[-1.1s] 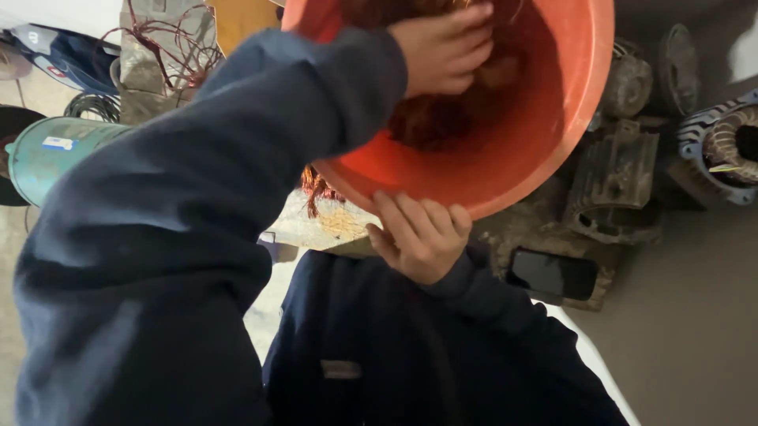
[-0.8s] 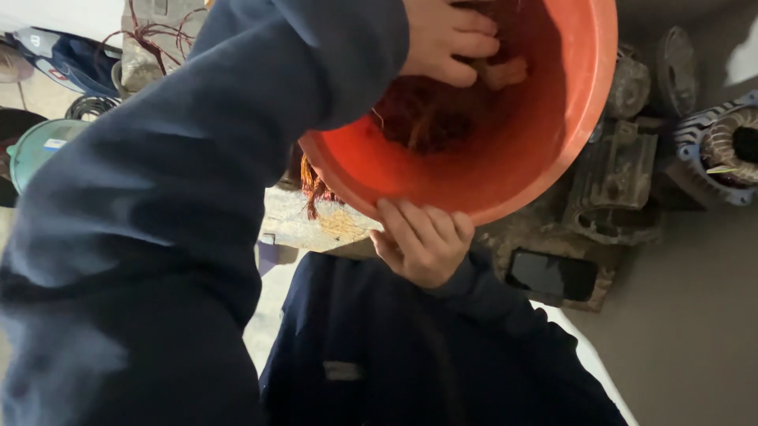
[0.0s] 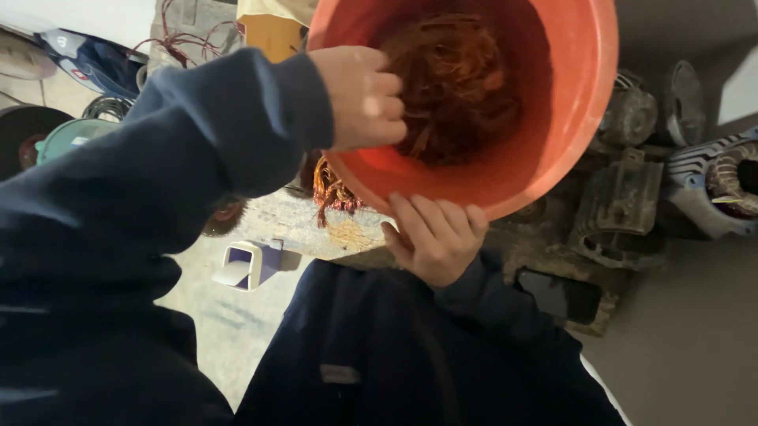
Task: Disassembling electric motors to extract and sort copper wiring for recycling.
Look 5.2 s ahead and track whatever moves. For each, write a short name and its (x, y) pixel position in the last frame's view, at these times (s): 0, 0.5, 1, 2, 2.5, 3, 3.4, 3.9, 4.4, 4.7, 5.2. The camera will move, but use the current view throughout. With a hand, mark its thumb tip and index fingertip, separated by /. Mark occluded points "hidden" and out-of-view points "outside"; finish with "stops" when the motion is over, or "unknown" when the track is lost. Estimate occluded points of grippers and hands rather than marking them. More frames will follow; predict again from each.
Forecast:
orange plastic bucket: (462, 85) (441, 88) (432, 69) (330, 147) stops
tangle of scrap copper wire: (452, 83) (432, 77) (418, 78) (201, 104) (201, 104) hidden hidden hidden hidden hidden hidden
short copper wire with yellow sleeving: hidden hidden hidden (312, 246) (335, 302) (315, 269) (335, 260) (316, 253) (344, 253) (342, 274) (359, 277)
yellow insulation sleeve piece: hidden hidden hidden hidden hidden (369, 284) (372, 227) (309, 201) (262, 182) stops
left hand: (381, 128)/(380, 121) (389, 113)/(385, 113) (381, 97)/(378, 98) (294, 257)/(293, 247) (326, 312)/(315, 307) (291, 281)/(282, 278) (312, 280)/(324, 274) (319, 259)/(334, 263) (327, 270)/(337, 271) (338, 290)/(342, 287) (352, 286)/(330, 284)
right hand: (387, 219)/(398, 193) (380, 213)/(389, 185) (375, 200)/(387, 167) (321, 262)/(333, 247) (343, 312)/(356, 306) (440, 303)/(450, 307) (448, 238)/(446, 227) (375, 239)/(384, 239) (361, 225)/(365, 218) (346, 266)/(344, 270) (381, 258)/(387, 288)

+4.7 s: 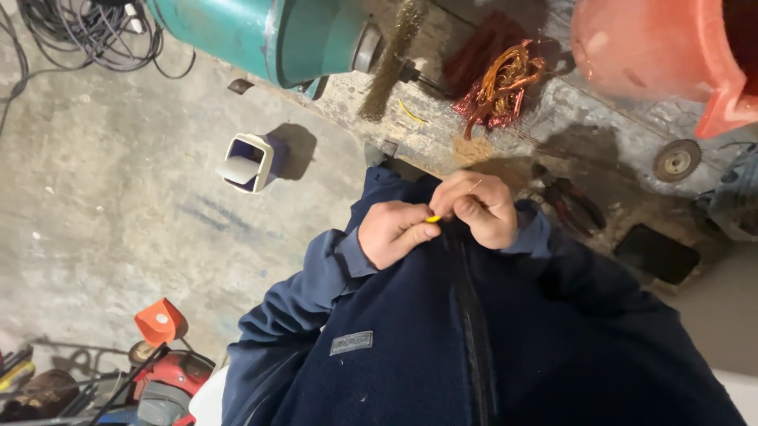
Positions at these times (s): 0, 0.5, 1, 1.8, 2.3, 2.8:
short copper wire with yellow sleeving: (441, 214) (458, 215) (522, 202) (479, 221) (555, 187) (496, 201)
yellow insulation sleeve piece: hidden hidden hidden hidden (391, 200) (394, 131)
left hand: (437, 231)/(433, 227) (454, 226)/(426, 226) (395, 210)/(400, 200) (464, 240)/(437, 235) (391, 213)/(381, 219) (398, 139)/(397, 127)
right hand: (460, 205)/(442, 209) (483, 192)/(486, 223) (611, 183)/(593, 212) (523, 186)/(515, 222) (627, 161)/(603, 197) (563, 174)/(552, 205)

